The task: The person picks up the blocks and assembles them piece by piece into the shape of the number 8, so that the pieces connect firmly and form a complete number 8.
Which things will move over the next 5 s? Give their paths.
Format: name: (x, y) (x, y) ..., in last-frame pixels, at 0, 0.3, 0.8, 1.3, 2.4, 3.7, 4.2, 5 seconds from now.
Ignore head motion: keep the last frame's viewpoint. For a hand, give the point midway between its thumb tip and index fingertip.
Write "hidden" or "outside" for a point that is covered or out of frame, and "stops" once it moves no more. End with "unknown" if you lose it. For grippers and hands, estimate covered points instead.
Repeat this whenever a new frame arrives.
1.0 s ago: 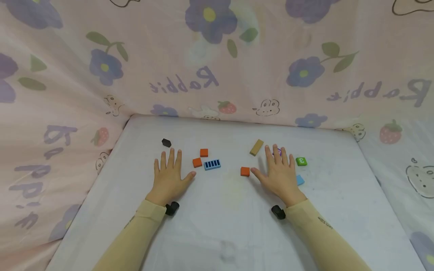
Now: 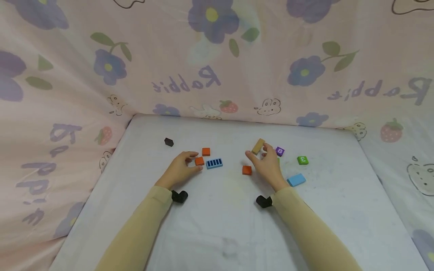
long wooden block: (258, 146) (258, 146) (253, 145) (246, 145) (224, 181) (221, 187) stops
orange square block: (199, 161) (199, 161) (199, 162) (198, 164) (200, 180) (205, 178) stops
left hand: (201, 161) (201, 163) (200, 164) (199, 166) (202, 183) (206, 181) (207, 180) (201, 161)
right hand: (258, 148) (257, 147) (255, 150) (253, 152) (234, 184) (230, 189) stops

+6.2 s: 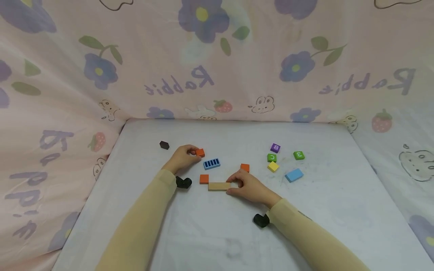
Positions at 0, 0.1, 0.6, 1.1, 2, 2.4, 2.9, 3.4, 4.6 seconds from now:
orange square block: (200, 152) (199, 153) (194, 169) (201, 190) (204, 195) stops
left hand: (201, 155) (200, 155) (195, 172) (201, 193) (203, 198) stops
right hand: (229, 188) (229, 188) (230, 189) (230, 189) (230, 188) (230, 188) (230, 188) (232, 185) (248, 170)

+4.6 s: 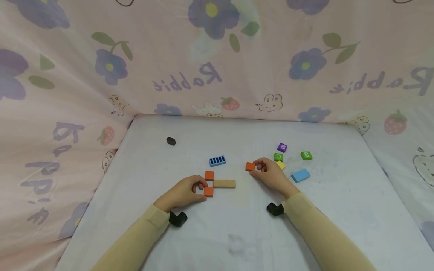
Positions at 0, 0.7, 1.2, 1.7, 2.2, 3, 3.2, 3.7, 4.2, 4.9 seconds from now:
orange square block: (250, 166) (245, 171) (238, 175) stops
yellow square block: (281, 165) (281, 165) (281, 165) (281, 165) (281, 165) (280, 166) (279, 166) (280, 165) (278, 166) (251, 185)
right hand: (254, 169) (249, 173) (242, 178) (242, 179) (244, 179) (284, 167) (284, 167) (285, 169) (283, 170) (256, 188)

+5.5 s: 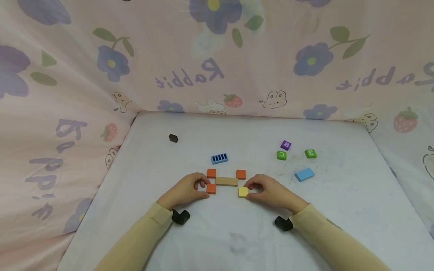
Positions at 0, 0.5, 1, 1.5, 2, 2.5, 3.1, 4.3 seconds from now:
green square letter block: (281, 155) (281, 155) (281, 155) (281, 155) (281, 155) (281, 155) (281, 155) (245, 160)
right hand: (248, 194) (246, 193) (246, 193) (247, 191) (265, 169) (285, 155) (286, 156) (249, 162)

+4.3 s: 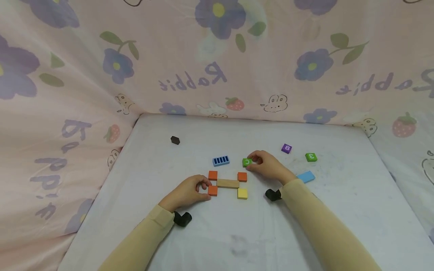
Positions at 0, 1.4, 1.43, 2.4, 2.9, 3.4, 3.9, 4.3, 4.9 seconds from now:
left hand: (212, 194) (212, 194) (212, 194) (212, 194) (209, 187) (212, 174) (213, 175) (216, 163) (217, 156)

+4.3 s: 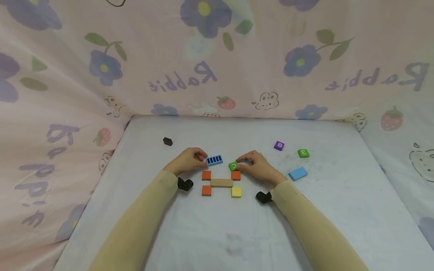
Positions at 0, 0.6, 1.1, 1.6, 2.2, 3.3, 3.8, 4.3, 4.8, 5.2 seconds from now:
dark brown square block: (167, 142) (167, 142) (167, 141) (167, 140) (192, 151) (207, 162) (209, 164) stops
left hand: (209, 162) (209, 156) (181, 136) (169, 140) (193, 151) (206, 164) stops

